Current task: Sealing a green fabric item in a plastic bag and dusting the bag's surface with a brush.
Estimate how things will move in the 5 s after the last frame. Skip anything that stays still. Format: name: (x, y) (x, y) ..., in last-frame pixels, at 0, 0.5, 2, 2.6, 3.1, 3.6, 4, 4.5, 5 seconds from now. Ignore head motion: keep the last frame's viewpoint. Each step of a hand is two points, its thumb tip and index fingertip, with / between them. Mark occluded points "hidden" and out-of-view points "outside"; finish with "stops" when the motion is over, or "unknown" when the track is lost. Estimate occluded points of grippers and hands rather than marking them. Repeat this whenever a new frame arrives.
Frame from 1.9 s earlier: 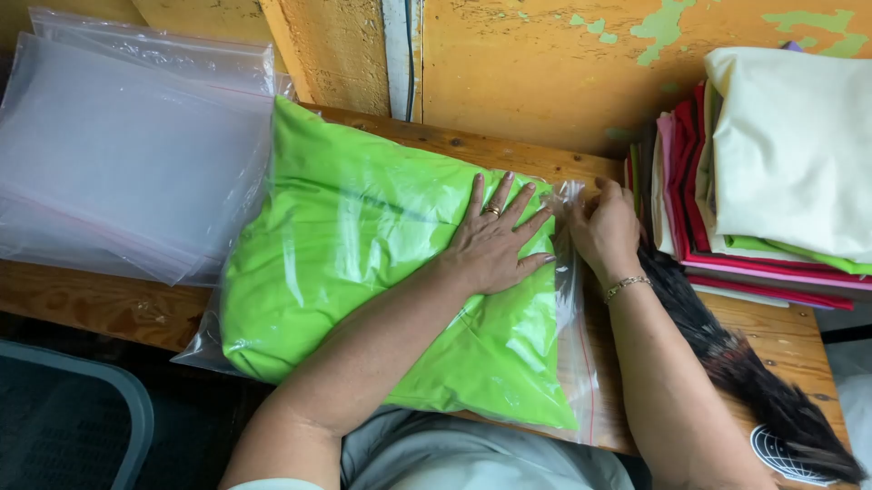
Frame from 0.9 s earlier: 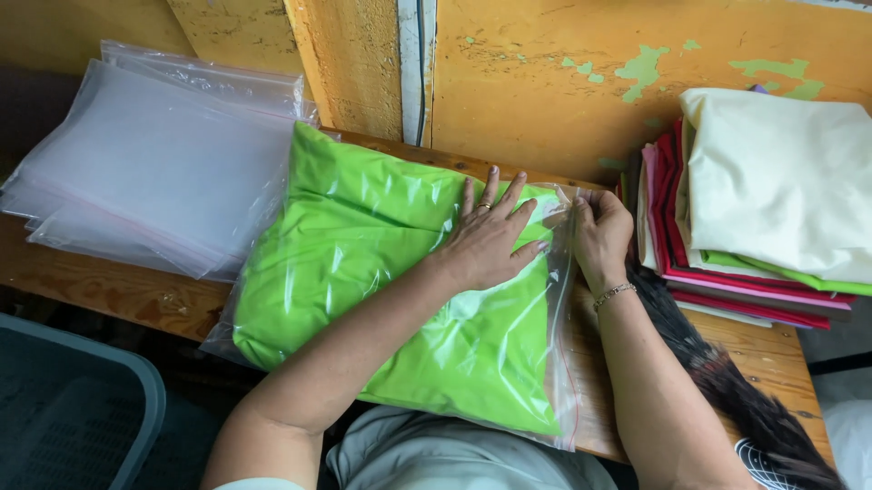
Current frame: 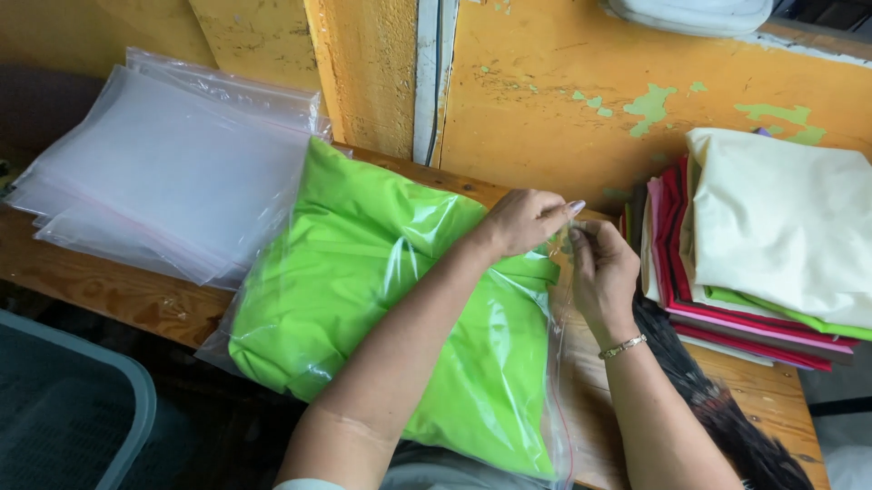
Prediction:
left hand: (572, 207)/(563, 231) (545, 220)/(549, 221) (554, 229)/(551, 229) (548, 230)/(548, 228) (549, 228)/(549, 231) (546, 223)/(548, 226) (545, 230)/(540, 229) (545, 234)/(539, 233) (547, 238)/(544, 236)
right hand: (576, 232)/(573, 232) (556, 225)/(559, 225) (551, 234)/(556, 236) (552, 235)/(553, 235) (549, 237)/(549, 242) (548, 246)/(550, 246) (548, 250)/(548, 252) (543, 259)/(543, 262) (541, 250)/(547, 249)

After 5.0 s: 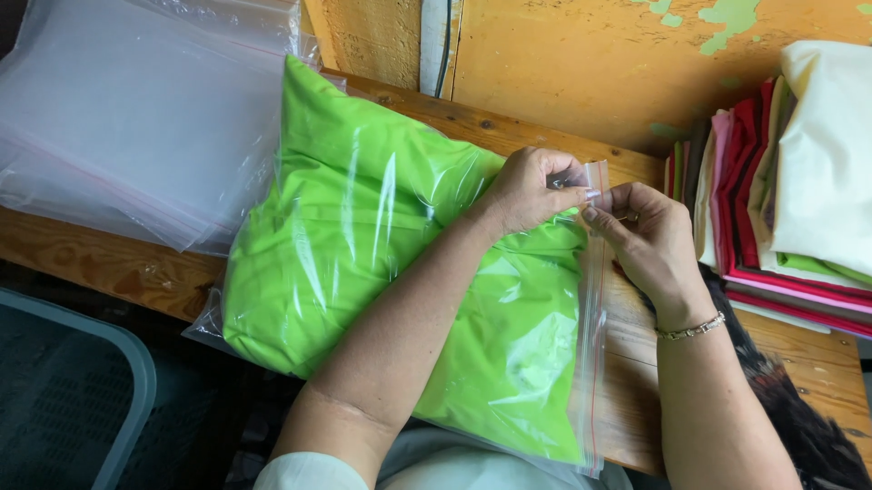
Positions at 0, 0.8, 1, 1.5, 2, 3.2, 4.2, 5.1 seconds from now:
clear zip bag containing green fabric: (413, 261) (413, 257) (412, 258) (413, 258) (413, 259) (417, 261) (429, 259) (436, 266)
left hand: (588, 195)/(585, 192) (598, 179)/(593, 183) (599, 186)/(601, 184) (591, 174)/(592, 175) (596, 193)/(585, 197) (631, 180)/(630, 163) (584, 259)/(586, 205) (620, 402)/(632, 327)
right hand: (581, 210)/(588, 209) (591, 205)/(601, 203) (590, 204)/(598, 208) (583, 210)/(591, 210) (587, 210)/(594, 206) (600, 213)/(605, 232) (615, 253)/(648, 267) (607, 454)/(610, 439)

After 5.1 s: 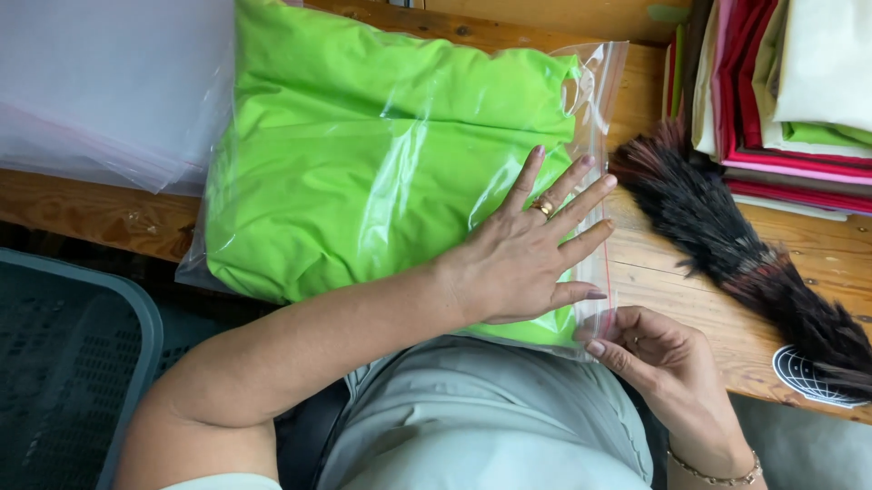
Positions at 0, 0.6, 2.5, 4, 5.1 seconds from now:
clear zip bag containing green fabric: (406, 177) (407, 172) (489, 207) (400, 178) (405, 189)
left hand: (600, 295)/(615, 220) (586, 312)/(615, 240) (327, 208)/(344, 234) (550, 215)/(572, 160) (536, 170)/(545, 115)
right hand: (591, 349)/(595, 335) (555, 353)/(550, 327) (706, 210)/(734, 190) (560, 235)/(541, 221) (515, 284)/(547, 209)

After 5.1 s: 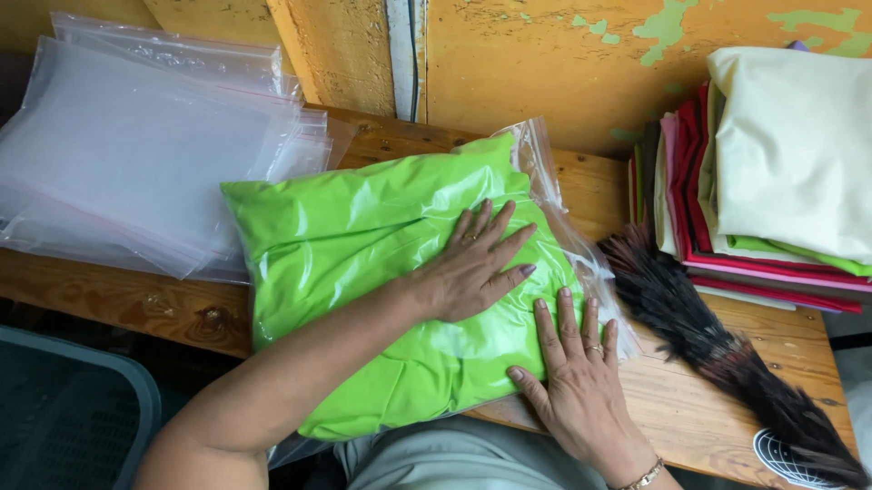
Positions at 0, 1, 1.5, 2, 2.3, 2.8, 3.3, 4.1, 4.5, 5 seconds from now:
clear zip bag containing green fabric: (416, 283) (426, 278) (421, 278) (422, 279) (425, 277) (421, 279) (430, 308) (429, 299) stops
left hand: (531, 272)/(536, 223) (470, 238)/(469, 189) (474, 243)/(466, 190) (475, 249)/(468, 191) (469, 227)/(459, 185) (469, 230)/(457, 185) (499, 260)/(475, 213) (557, 226)/(555, 190) (544, 231)/(543, 190) (544, 231)/(544, 187)
right hand: (515, 370)/(541, 302) (440, 340)/(476, 260) (443, 337)/(472, 259) (466, 292)/(490, 226) (467, 289)/(494, 230) (466, 289)/(493, 230) (486, 328)/(514, 266) (475, 319)/(505, 256) (540, 301)/(568, 258) (605, 288)/(618, 293)

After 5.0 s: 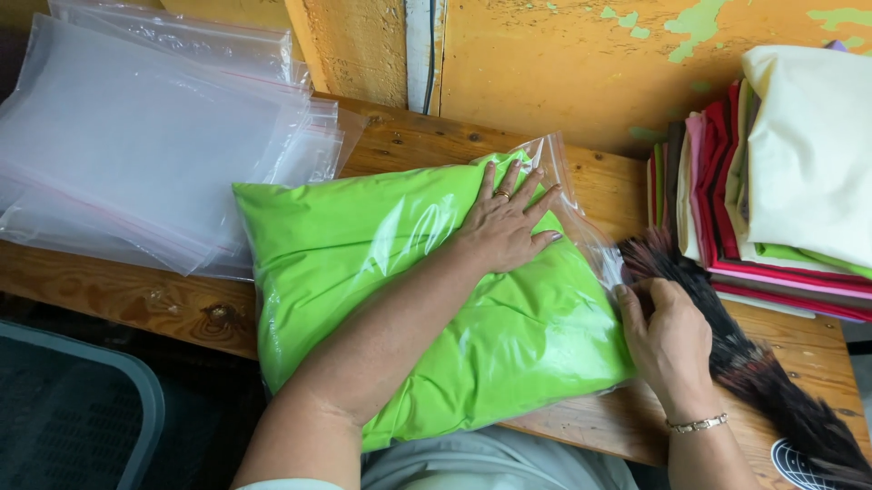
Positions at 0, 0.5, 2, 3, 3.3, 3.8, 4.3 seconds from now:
right hand: (621, 291)/(634, 297) (613, 309)/(634, 330) (634, 313)/(637, 296) (611, 273)/(613, 274) (610, 275)/(622, 294) (607, 279)/(624, 295) (608, 284)/(622, 272)

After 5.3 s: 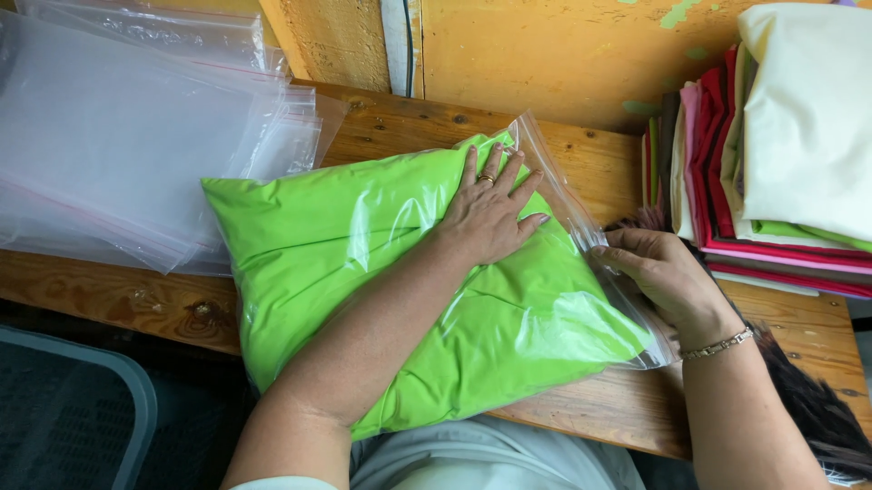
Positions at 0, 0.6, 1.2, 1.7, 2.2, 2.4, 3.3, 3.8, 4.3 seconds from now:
clear zip bag containing green fabric: (416, 282) (416, 280) (420, 280) (420, 281) (432, 287) (447, 287) (420, 344) stops
left hand: (549, 215)/(543, 170) (548, 212)/(542, 173) (551, 208)/(544, 159) (527, 179)/(522, 144) (475, 202)/(442, 130) (448, 200)/(414, 159) (458, 195)/(463, 177) (519, 185)/(524, 166) (504, 169)/(510, 155)
right hand: (594, 251)/(590, 258) (578, 238)/(578, 243) (588, 245)/(595, 252) (583, 246)/(595, 249) (601, 239)/(613, 247) (608, 242)/(618, 248) (575, 259)/(575, 253) (571, 265)/(572, 259) (575, 260)/(577, 265)

